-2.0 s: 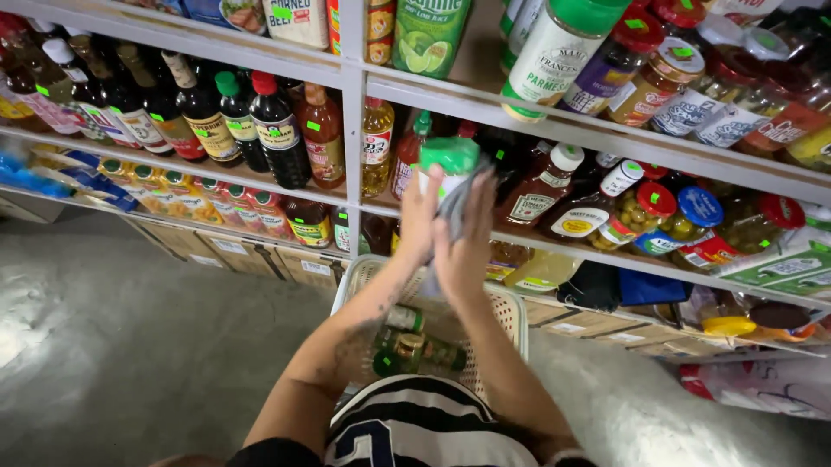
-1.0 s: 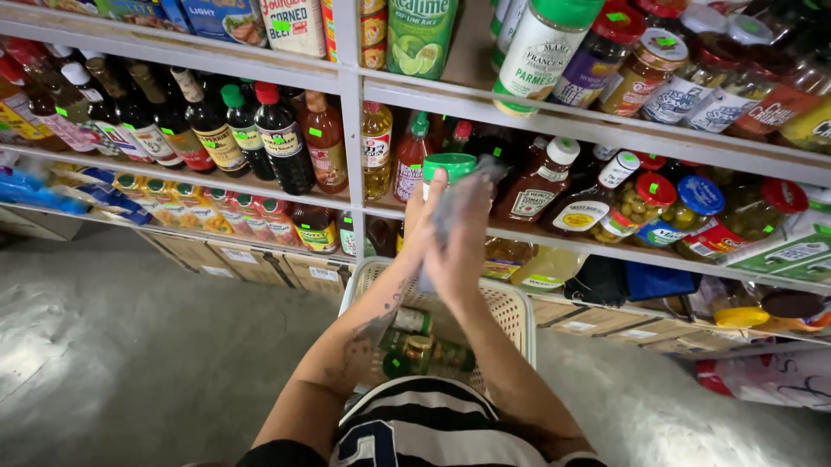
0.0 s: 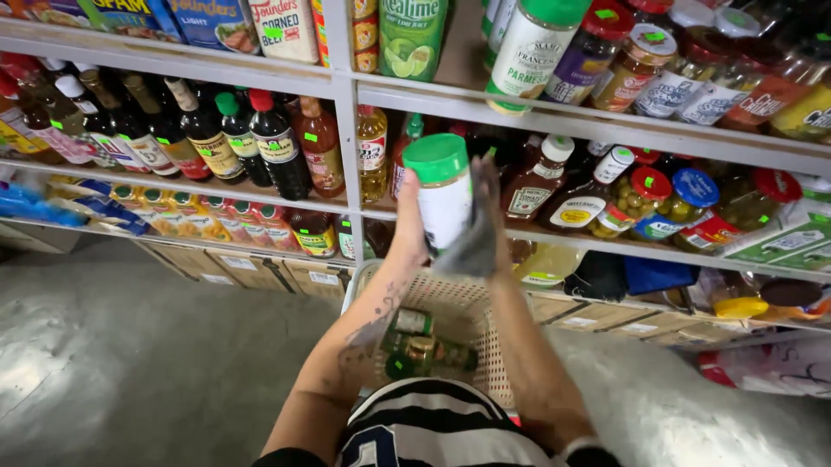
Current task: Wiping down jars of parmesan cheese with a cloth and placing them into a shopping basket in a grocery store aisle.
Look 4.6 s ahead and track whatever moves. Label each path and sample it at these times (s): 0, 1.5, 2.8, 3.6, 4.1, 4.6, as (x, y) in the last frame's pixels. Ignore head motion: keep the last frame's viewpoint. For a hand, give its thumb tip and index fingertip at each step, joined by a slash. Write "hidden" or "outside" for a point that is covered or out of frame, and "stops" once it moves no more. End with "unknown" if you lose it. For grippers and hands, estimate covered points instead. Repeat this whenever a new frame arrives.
gray cloth: (474, 240) (488, 126) (472, 119) (474, 177) (471, 196) hidden
white parmesan jar with green lid: (441, 192) (510, 10) (499, 2) outside outside outside
left hand: (407, 173)/(445, 167) (486, 89)/(470, 4) (458, 108)/(469, 57) (494, 68)/(465, 42) (491, 82)/(459, 69) (466, 219)/(457, 190)
right hand: (462, 202)/(485, 172) (496, 106)/(535, 59) (472, 127)/(485, 72) (461, 106)/(491, 48) (463, 119)/(484, 71) (445, 190)/(463, 175)

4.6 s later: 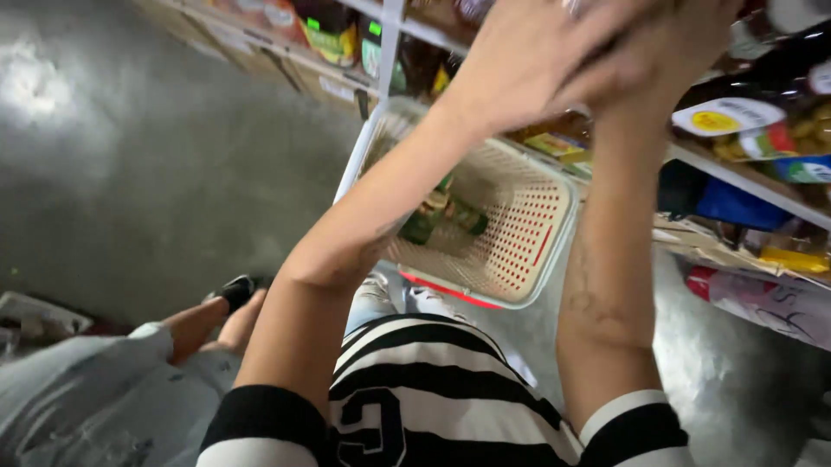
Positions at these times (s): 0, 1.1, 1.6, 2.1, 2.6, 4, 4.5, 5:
gray cloth: hidden (428, 211) (473, 187) (589, 4) outside (500, 174) (542, 35) (526, 2)
white parmesan jar with green lid: hidden (395, 168) (450, 100) (571, 95) (534, 18) (553, 61) (593, 6) (527, 88)
left hand: (628, 67)/(640, 3) (414, 175)/(386, 154) (491, 150)/(423, 52) (539, 142)/(564, 16) outside outside outside outside
right hand: outside (440, 188)/(433, 186) (501, 140)/(496, 127) (650, 5)/(605, 17) outside (606, 70)/(566, 45) (497, 102)/(556, 33) (496, 92)/(528, 16)

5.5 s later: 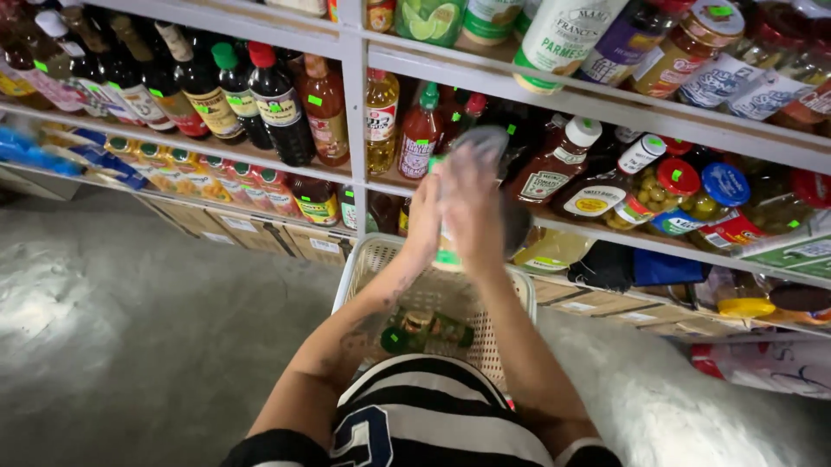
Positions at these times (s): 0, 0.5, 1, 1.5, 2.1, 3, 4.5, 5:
gray cloth: (480, 153) (467, 241) (476, 186) (442, 259) (484, 172) (467, 191) (519, 192) (480, 153)
white parmesan jar with green lid: (448, 218) (456, 178) (443, 192) (447, 194) (453, 199) (457, 175) (456, 202) (465, 200)
left hand: (433, 172)/(453, 168) (473, 169)/(437, 141) (425, 156)/(431, 143) (413, 159)/(430, 143) (437, 169)/(460, 168) (450, 163)/(454, 154) (452, 192)/(442, 173) (482, 230)/(459, 181)
right hand: (466, 186)/(478, 147) (497, 196)/(479, 185) (484, 206)/(470, 199) (485, 199)/(461, 186) (497, 172)/(525, 140) (496, 182)/(487, 163) (539, 183)/(541, 166) (519, 150)/(489, 146)

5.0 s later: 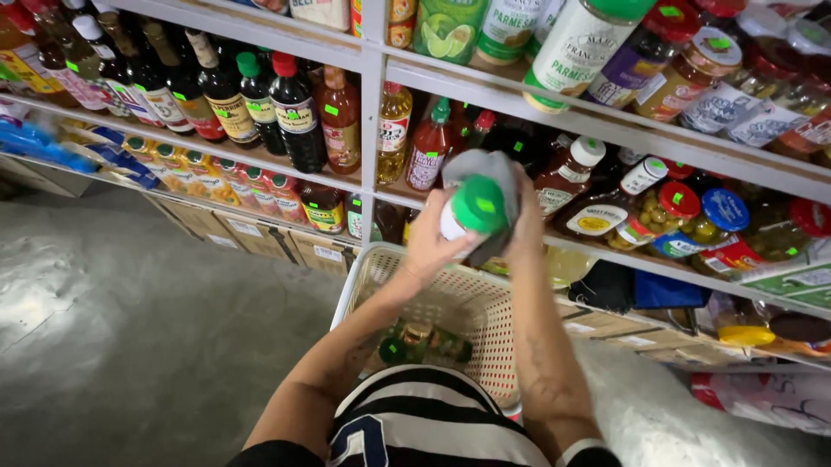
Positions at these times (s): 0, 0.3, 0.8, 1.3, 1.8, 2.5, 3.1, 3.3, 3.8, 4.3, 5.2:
gray cloth: (487, 171) (468, 166) (497, 183) (478, 149) (481, 167) (488, 191) (459, 268) (492, 214) (481, 271) (520, 121) (515, 105)
white parmesan jar with green lid: (471, 215) (449, 195) (443, 188) (460, 209) (455, 206) (464, 211) (466, 193) (457, 168) (513, 167) (560, 3) outside
left hand: (488, 244)/(467, 196) (470, 193)/(458, 168) (401, 172)/(437, 161) (442, 177)/(465, 180) (434, 178)/(459, 178) (453, 184)/(465, 176) (432, 155)/(443, 142) (481, 189)/(444, 141) (500, 201)/(478, 121) (523, 56)/outside (513, 47)/(493, 7)
right hand: (525, 169)/(496, 165) (458, 196)/(477, 161) (521, 187)/(501, 176) (495, 166)/(493, 135) (487, 183)/(492, 152) (515, 170)/(513, 143) (462, 240)/(471, 200) (479, 213)/(509, 184) (468, 238)/(494, 187) (526, 61)/(596, 23) (523, 75)/(568, 26)

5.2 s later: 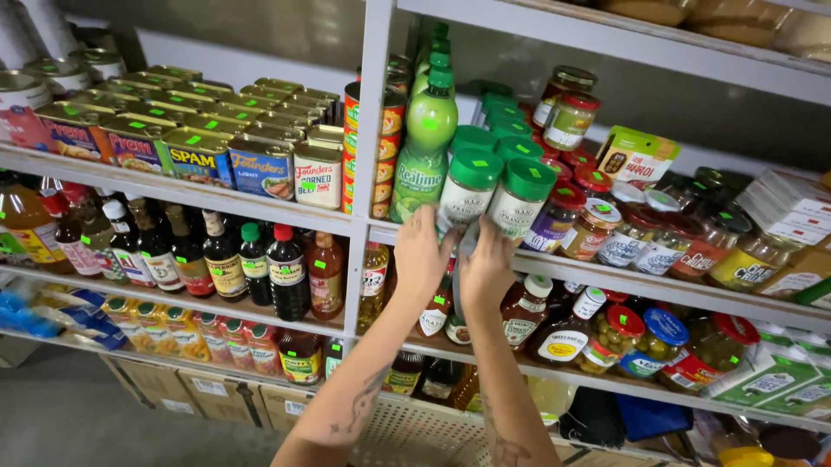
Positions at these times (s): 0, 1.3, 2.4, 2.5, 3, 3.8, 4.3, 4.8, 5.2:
gray cloth: (462, 266) (455, 291) (456, 302) (455, 304) (461, 295) outside outside outside (408, 457)
white parmesan jar with green lid: (467, 191) (455, 183) (451, 180) (452, 179) (452, 177) hidden hidden hidden hidden
dark green parmesan jar: outside outside outside outside outside outside outside outside (374, 456)
left hand: (454, 229)/(436, 206) (443, 227)/(437, 210) (450, 215)/(439, 217) (452, 215)/(436, 228) (451, 226)/(466, 203) (473, 358)/(469, 313) outside outside outside/(394, 432)
right hand: (465, 245)/(488, 215) (450, 253)/(459, 210) (439, 270)/(452, 223) (441, 263)/(452, 226) (439, 252)/(453, 233) (457, 331)/(465, 307) outside outside (396, 456)/(408, 428)

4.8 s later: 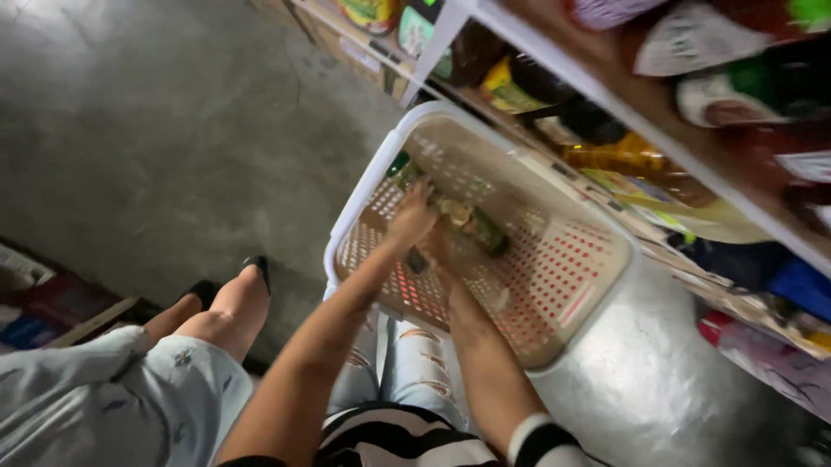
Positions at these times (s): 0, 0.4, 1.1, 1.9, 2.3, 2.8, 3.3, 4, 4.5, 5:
gray cloth: (417, 258) (503, 224) (713, 78) outside (718, 202) (810, 232) (642, 196) (718, 267) (720, 225) (689, 197)
dark green parmesan jar: (423, 223) (455, 195) (658, 189) (722, 202) (826, 197) (777, 198) (768, 139) (782, 223) (756, 243) (724, 171)
left hand: (436, 202)/(419, 180) (469, 235)/(495, 177) (692, 124)/(696, 68) (767, 78)/(741, 54) (828, 138)/(806, 27) (735, 67)/(702, 54) (779, 118)/(722, 39) (717, 72)/(732, 50) (751, 134)/(718, 72) (626, 49)/(739, 58)
right hand: (417, 219)/(438, 204) (488, 217)/(519, 186) (741, 107)/(729, 63) (758, 201)/outside (803, 220)/(797, 140) (757, 265)/outside (717, 191)/(725, 131) outside outside (782, 193)/(794, 133)

